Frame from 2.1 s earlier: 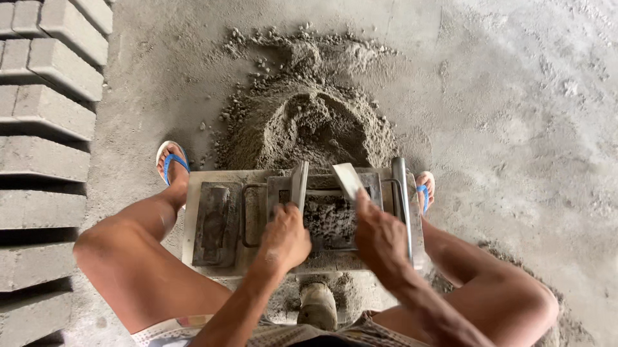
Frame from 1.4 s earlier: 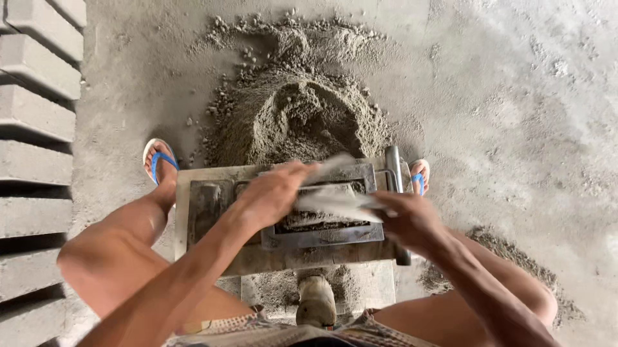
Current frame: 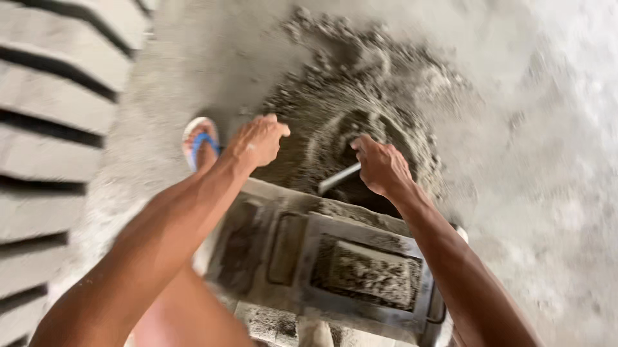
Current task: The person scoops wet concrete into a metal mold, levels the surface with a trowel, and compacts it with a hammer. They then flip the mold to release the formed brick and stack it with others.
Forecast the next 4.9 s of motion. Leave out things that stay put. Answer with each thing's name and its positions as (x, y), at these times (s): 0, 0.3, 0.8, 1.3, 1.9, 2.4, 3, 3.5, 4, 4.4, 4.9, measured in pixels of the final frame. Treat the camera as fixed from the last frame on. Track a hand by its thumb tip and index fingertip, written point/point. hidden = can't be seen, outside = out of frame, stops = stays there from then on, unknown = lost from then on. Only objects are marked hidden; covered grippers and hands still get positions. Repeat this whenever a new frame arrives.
wooden press block with handle: hidden outside (140, 311) outside (400, 296) (403, 298) outside (365, 319) (382, 320) (376, 324) (378, 316)
steel pipe: (461, 237) (461, 237) (461, 237) (461, 237) (461, 237) (439, 283) (399, 342) (394, 341) (384, 327) outside (380, 332)
left hand: (275, 140)/(276, 144) (136, 187)/(141, 181) (180, 311)/(172, 292) (110, 222)/(95, 183) (409, 325)/(401, 280) (410, 318)/(406, 282) (353, 316)/(352, 244) (324, 296)/(336, 238) (332, 298)/(339, 236) (328, 303)/(338, 244) (325, 297)/(336, 242)
right hand: (359, 157)/(359, 159) (135, 181)/(135, 170) (129, 293)/(128, 285) (131, 185)/(168, 203) (435, 277)/(446, 276) (443, 278)/(449, 281) (415, 343)/(401, 343) (406, 335)/(399, 340) (391, 314)/(374, 329) outside/(405, 342) (390, 324)/(366, 342)

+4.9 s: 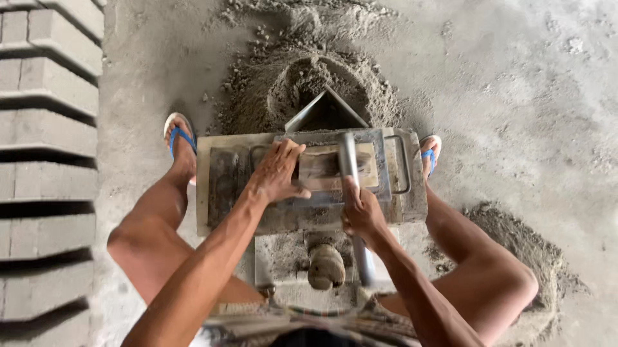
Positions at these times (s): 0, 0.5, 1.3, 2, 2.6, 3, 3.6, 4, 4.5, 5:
wooden press block with handle: (330, 167) (334, 170) (341, 169) (81, 198) (156, 295) hidden hidden hidden hidden hidden
steel pipe: (356, 207) (371, 235) (393, 173) stops
rectangular steel trowel: hidden hidden hidden hidden hidden hidden hidden hidden (517, 294) (446, 307)
left hand: (311, 204)/(305, 159) (326, 203)/(310, 155) (356, 186)/(347, 162) (139, 196)/(111, 175) (184, 275)/(162, 268) (249, 143)/(247, 124) (305, 155)/(313, 132) (535, 206)/(533, 194) (543, 294)/(518, 288) (549, 291)/(518, 295)
right hand: (354, 188)/(346, 214) (368, 206)/(355, 230) (386, 179)/(368, 157) (137, 188)/(107, 168) (159, 263)/(149, 256) (317, 178)/(315, 162) (308, 187)/(310, 161) (527, 222)/(531, 210) (505, 319)/(504, 321) (421, 294)/(417, 299)

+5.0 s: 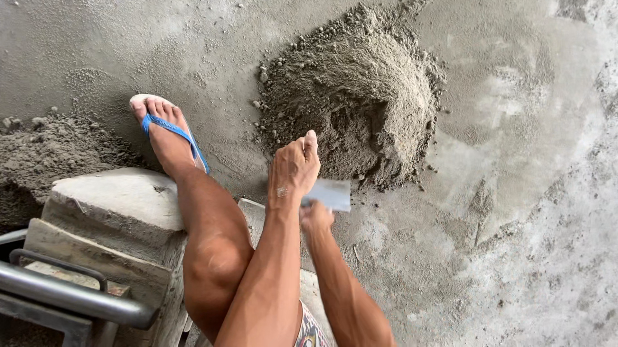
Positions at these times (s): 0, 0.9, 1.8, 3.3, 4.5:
rectangular steel trowel: (326, 195) (315, 94) outside outside outside
left hand: (311, 137)/(314, 158) (77, 152)/(140, 146) outside outside outside
right hand: (308, 204)/(316, 205) (310, 129)/(336, 131) outside (16, 273)/(11, 245) outside/(6, 338)

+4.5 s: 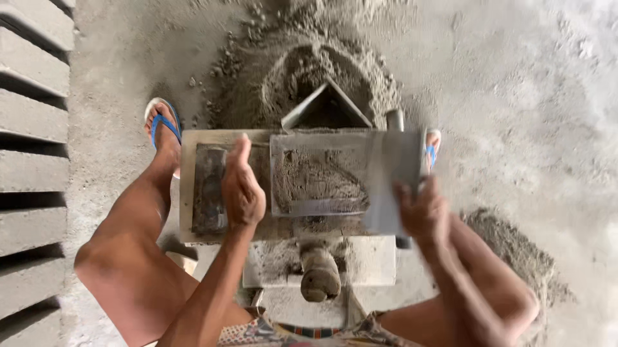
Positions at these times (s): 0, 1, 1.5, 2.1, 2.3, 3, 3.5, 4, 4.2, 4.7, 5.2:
rectangular steel trowel: (396, 181) (365, 185) (402, 166) (394, 161) (339, 180) (388, 144) (492, 190) (555, 308) (544, 296) (534, 312) (534, 312)
left hand: (245, 171)/(250, 143) (298, 172)/(296, 148) (298, 171)/(299, 146) (294, 172)/(296, 146) (295, 172)/(294, 147) (298, 174)/(299, 150) (419, 182)/(427, 165) (569, 285)/(549, 282) (529, 251)/(534, 252) (371, 186)/(376, 171) (239, 185)/(209, 192)
right hand: (392, 184)/(413, 179) (371, 188)/(403, 164) (408, 171)/(419, 155) (389, 173)/(413, 171) (352, 191)/(372, 179) (402, 148)/(415, 136) (518, 214)/(535, 192) (591, 320)/(603, 307) (564, 298)/(576, 285) (419, 190)/(400, 168) (306, 188)/(310, 162)

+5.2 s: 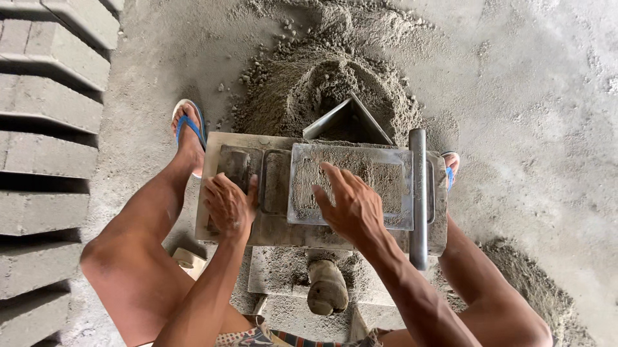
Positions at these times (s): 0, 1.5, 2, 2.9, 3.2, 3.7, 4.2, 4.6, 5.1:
steel pipe: (418, 199) (409, 230) (420, 198) (397, 191) (376, 213) (378, 206) (368, 232) (369, 221) (372, 212)
dark metal press lid with handle: (235, 188) (354, 186) (356, 191) (341, 189) (347, 193) (343, 188) (354, 191) (348, 192) (349, 190)
left hand: (253, 182)/(223, 185) (383, 210)/(373, 170) (369, 211)/(362, 164) (335, 223)/(329, 168) stops
right hand: (319, 190)/(325, 166) (432, 240)/(436, 228) (424, 189)/(414, 185) (388, 186)/(380, 202) (371, 188)/(364, 207) (378, 201)/(369, 217) (365, 207)/(358, 227) (370, 197)/(363, 218) (369, 205)/(366, 221)

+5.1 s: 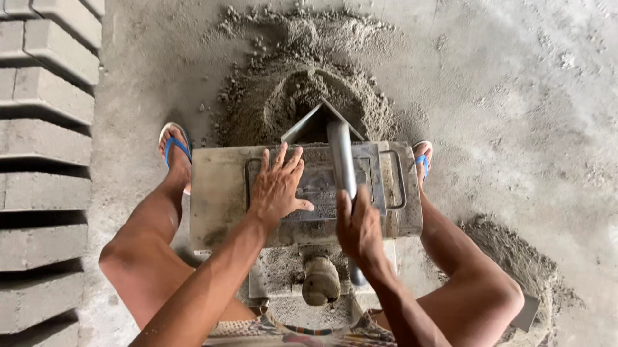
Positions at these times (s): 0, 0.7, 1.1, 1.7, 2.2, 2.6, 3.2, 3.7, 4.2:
steel pipe: (348, 202) (395, 223) (413, 198) (403, 192) stops
dark metal press lid with handle: (324, 185) (327, 185) (327, 185) (325, 194) (317, 145) (331, 273) (333, 309) (326, 326) (339, 299)
metal brick mold with handles: (326, 183) (326, 183) (326, 183) (325, 196) (316, 151) (331, 273) (330, 296) (322, 272) (314, 265)
left hand: (314, 215)/(301, 168) (304, 177)/(281, 154) (255, 163)/(253, 178) (255, 172)/(252, 187) (251, 125)/(245, 141) (283, 207)/(274, 218) (265, 261)/(264, 279) (265, 270)/(261, 283) (353, 333)/(341, 293)
right hand: (338, 194)/(340, 210) (390, 198)/(380, 217) (403, 201)/(415, 200) (389, 164)/(385, 166) (379, 117)/(378, 120) (413, 278)/(404, 275) (403, 260)/(391, 272) (385, 264)/(384, 264) (385, 324)/(384, 298)

